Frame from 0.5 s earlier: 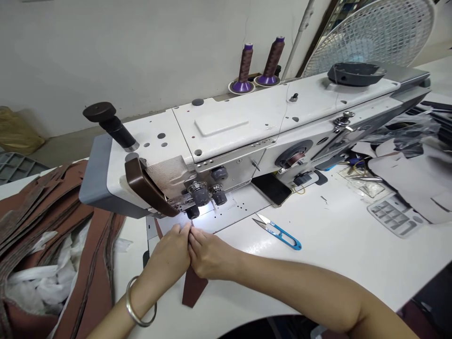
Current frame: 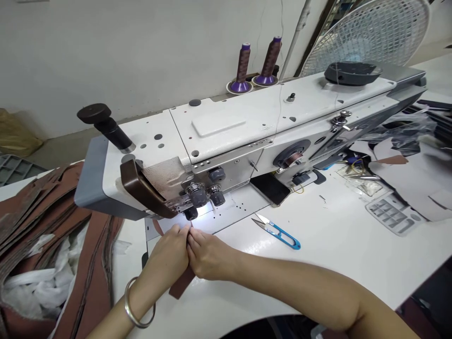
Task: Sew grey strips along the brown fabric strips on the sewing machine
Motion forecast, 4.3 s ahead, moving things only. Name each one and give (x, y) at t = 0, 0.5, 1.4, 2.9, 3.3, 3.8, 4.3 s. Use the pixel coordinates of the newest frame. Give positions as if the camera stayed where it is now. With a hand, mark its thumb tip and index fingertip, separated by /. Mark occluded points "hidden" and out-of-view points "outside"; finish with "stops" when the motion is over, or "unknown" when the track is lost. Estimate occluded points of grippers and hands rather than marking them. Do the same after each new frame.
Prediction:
brown fabric strip: (182, 282) (184, 270) (182, 251) hidden hidden hidden hidden
grey strip with brown reverse: (169, 224) (180, 220) (188, 229) hidden hidden hidden hidden
left hand: (180, 239)/(189, 231) (180, 240)/(190, 235) (176, 232)/(187, 223) (173, 224)/(180, 225) (172, 223)/(177, 226) (176, 221)/(181, 217) (177, 224)/(183, 221)
right hand: (189, 249)/(187, 245) (183, 253)/(183, 240) (188, 251)/(185, 244) (179, 257)/(176, 232) (179, 257)/(176, 233) (179, 256)/(176, 235) (179, 256)/(176, 237)

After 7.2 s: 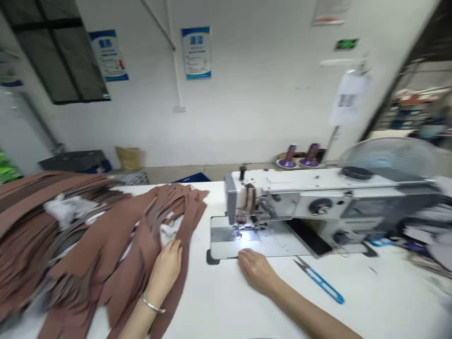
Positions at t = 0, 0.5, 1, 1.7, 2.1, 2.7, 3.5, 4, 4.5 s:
brown fabric strip: (180, 259) (193, 236) (200, 224) (216, 246) (216, 245) (223, 293) (230, 298) (239, 292) (241, 293)
grey strip with brown reverse: hidden hidden hidden (97, 234) (100, 230) (196, 259) (201, 279) (216, 285) (221, 278)

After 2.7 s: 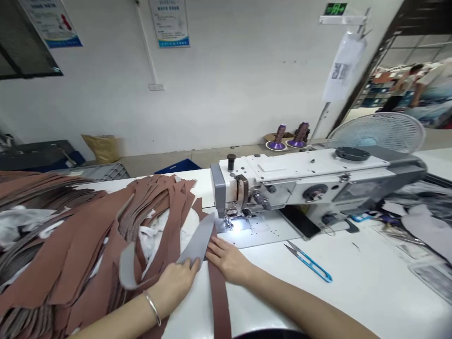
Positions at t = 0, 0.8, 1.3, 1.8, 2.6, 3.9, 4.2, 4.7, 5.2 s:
brown fabric strip: (218, 290) (225, 297) (235, 289) (238, 289) (239, 290) (238, 296) (236, 296) (234, 292) (232, 290)
grey strip with brown reverse: (187, 259) (194, 279) (210, 284) (215, 276) (214, 281) (216, 284) (214, 282) (213, 281) (212, 279)
left hand: (181, 273)/(199, 260) (213, 246)/(219, 226) (222, 249)/(226, 233) (225, 246)/(231, 230) (226, 242)/(231, 227) (229, 252)/(234, 240) (227, 249)/(235, 238) (228, 244)/(234, 236) (227, 243)/(235, 236)
right hand: (212, 262)/(204, 253) (222, 277)/(217, 264) (230, 261)/(226, 251) (233, 254)/(228, 247) (233, 250)/(229, 242) (236, 261)/(233, 256) (233, 261)/(232, 257) (233, 257)/(231, 252) (233, 254)/(231, 252)

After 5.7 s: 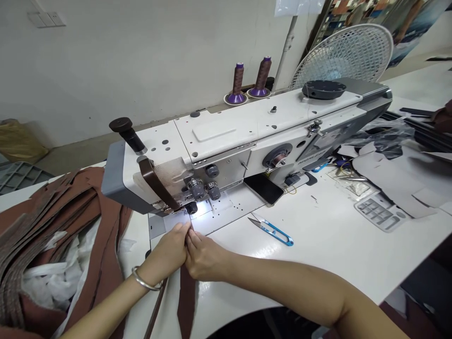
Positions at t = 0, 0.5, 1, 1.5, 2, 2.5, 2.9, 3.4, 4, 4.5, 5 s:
brown fabric strip: (186, 297) (181, 290) (178, 281) (172, 270) (189, 228) hidden hidden hidden hidden hidden hidden
grey strip with brown reverse: (160, 299) (160, 297) (163, 288) (177, 218) (180, 217) (182, 216) (184, 219) (185, 218) (187, 219) (186, 220) (183, 221)
left hand: (181, 239)/(193, 226) (179, 239)/(191, 225) (177, 238)/(190, 223) (179, 235)/(190, 230) (183, 229)/(191, 233) (180, 231)/(189, 233) (183, 232)/(191, 232) (183, 228)/(189, 222) (183, 229)/(189, 220) (178, 226)/(187, 219) (175, 219)/(181, 219)
right hand: (187, 253)/(185, 247) (186, 253)/(184, 246) (183, 260)/(181, 248) (185, 260)/(182, 251) (187, 250)/(182, 242) (187, 247)/(183, 239) (191, 249)/(187, 243) (193, 242)/(186, 233) (193, 238)/(186, 231) stops

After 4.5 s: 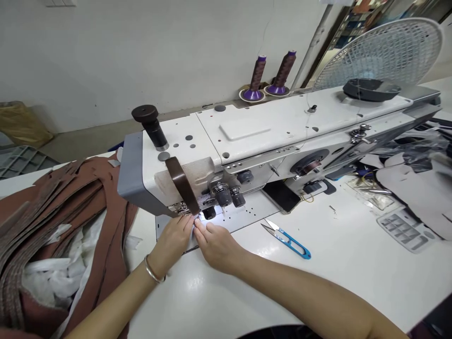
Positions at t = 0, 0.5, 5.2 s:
left hand: (188, 227)/(196, 219) (183, 218)/(189, 219) unknown

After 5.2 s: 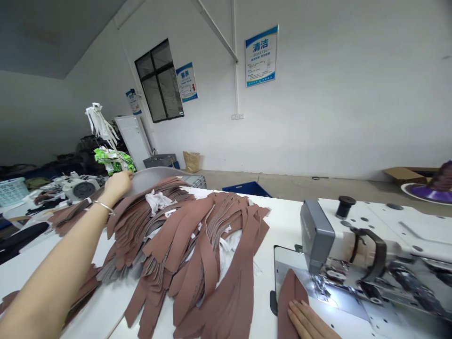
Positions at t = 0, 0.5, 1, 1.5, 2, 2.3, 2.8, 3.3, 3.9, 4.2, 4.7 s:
wide curved grey strip: (148, 175) (248, 293) (242, 280) (249, 289) (254, 300) (257, 298) (258, 299) (259, 301) (263, 303) (269, 303) (272, 308)
left hand: (138, 175)/(135, 178) (237, 252)/(242, 262) (294, 319)/(312, 310) (307, 310)/(310, 306) (314, 308)/(319, 296) (319, 302)/(321, 294) (321, 301)/(321, 295) (320, 302)/(324, 298) (318, 306)/(323, 302) (320, 306)/(324, 297) (324, 309)/(326, 309)

